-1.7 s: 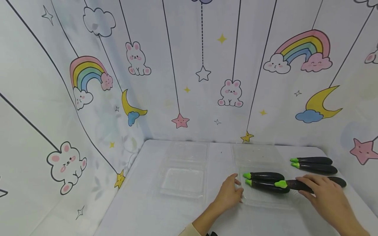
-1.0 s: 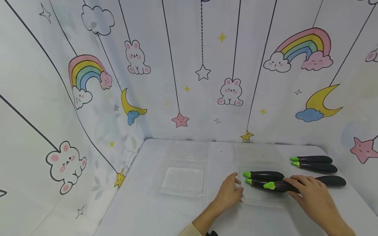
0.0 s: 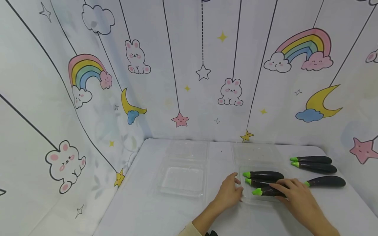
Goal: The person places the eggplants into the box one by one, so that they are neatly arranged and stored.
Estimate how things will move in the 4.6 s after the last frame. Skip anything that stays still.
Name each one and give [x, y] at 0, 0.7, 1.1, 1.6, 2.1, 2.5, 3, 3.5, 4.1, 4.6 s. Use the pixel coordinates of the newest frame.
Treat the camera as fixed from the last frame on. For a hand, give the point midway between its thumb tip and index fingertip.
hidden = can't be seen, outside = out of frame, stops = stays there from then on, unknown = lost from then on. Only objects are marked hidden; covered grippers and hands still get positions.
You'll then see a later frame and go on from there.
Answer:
left hand: [241, 181] [241, 181] [242, 181] [242, 181] [239, 174] [239, 164] [238, 158] [237, 158] [236, 158] [234, 156]
right hand: [275, 193] [272, 195] [271, 197] [274, 192] [294, 175] [299, 168] [294, 164] [294, 162] [290, 164] [290, 163]

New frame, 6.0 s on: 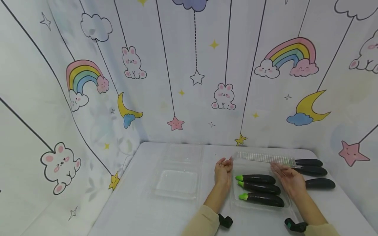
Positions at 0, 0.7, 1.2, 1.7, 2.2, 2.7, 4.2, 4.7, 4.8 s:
dark purple eggplant with green stem: [262, 199] [262, 199] [262, 199] [262, 199] [262, 199] [262, 199] [262, 195] [263, 187] [263, 185]
clear plastic clamshell box: [259, 186] [259, 187] [260, 187] [260, 188] [261, 188] [261, 189] [261, 185] [262, 177] [262, 176]
left hand: [229, 162] [230, 161] [231, 168] [230, 178] [232, 189] [236, 198] [237, 194] [239, 185] [239, 184]

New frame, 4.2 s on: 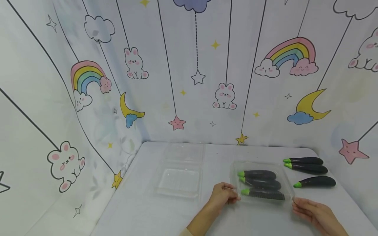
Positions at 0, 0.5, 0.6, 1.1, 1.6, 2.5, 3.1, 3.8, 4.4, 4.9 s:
dark purple eggplant with green stem: [263, 193] [264, 185] [264, 184] stops
clear plastic clamshell box: [262, 183] [262, 175] [263, 174] stops
dark purple eggplant with green stem: [315, 182] [315, 182] [315, 182] [315, 182] [315, 182] [314, 183] [315, 183] [318, 179] [317, 170] [303, 161]
clear plastic clamshell box: [178, 180] [178, 180] [178, 180] [178, 180] [178, 180] [178, 180] [179, 181] [182, 180] [189, 181] [196, 181]
left hand: [238, 192] [240, 183] [240, 182] [236, 179] [219, 173] [156, 166] [157, 173] [160, 173] [166, 173] [172, 174]
right hand: [298, 201] [296, 190] [296, 189] [305, 185] [325, 183] [326, 187] [323, 186] [327, 182] [326, 172] [310, 163]

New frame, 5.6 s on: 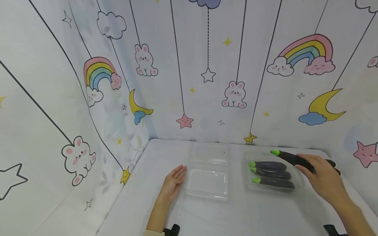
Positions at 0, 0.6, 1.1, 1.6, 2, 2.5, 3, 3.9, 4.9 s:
dark purple eggplant with green stem: [294, 159] [278, 161] [265, 162] [257, 163] [249, 163] [239, 162] [231, 163] [217, 164] [209, 170]
right hand: [300, 161] [284, 163] [270, 165] [262, 166] [254, 165] [243, 164] [236, 164] [222, 165] [214, 171]

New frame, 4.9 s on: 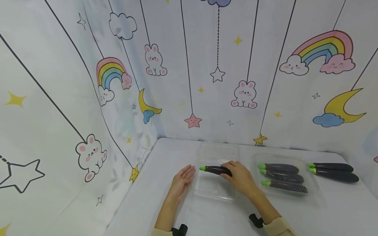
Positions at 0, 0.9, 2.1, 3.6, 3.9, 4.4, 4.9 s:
right hand: [222, 171] [226, 175] [235, 165] [293, 161] [304, 162] [314, 166] [323, 170]

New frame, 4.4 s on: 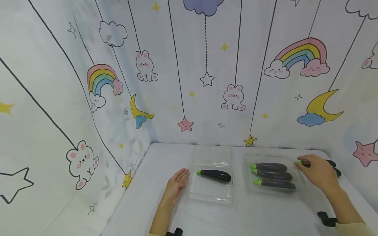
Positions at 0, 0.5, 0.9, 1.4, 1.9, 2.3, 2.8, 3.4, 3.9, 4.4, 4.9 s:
dark purple eggplant with green stem: [325, 172] [325, 172] [325, 172] [316, 169] [317, 169] [316, 170] [316, 169] [316, 166] [315, 162] [311, 157] [307, 154]
right hand: [299, 163] [308, 166] [314, 168] [321, 170] [323, 173] [324, 172] [324, 172] [327, 170] [324, 165] [319, 160] [314, 157]

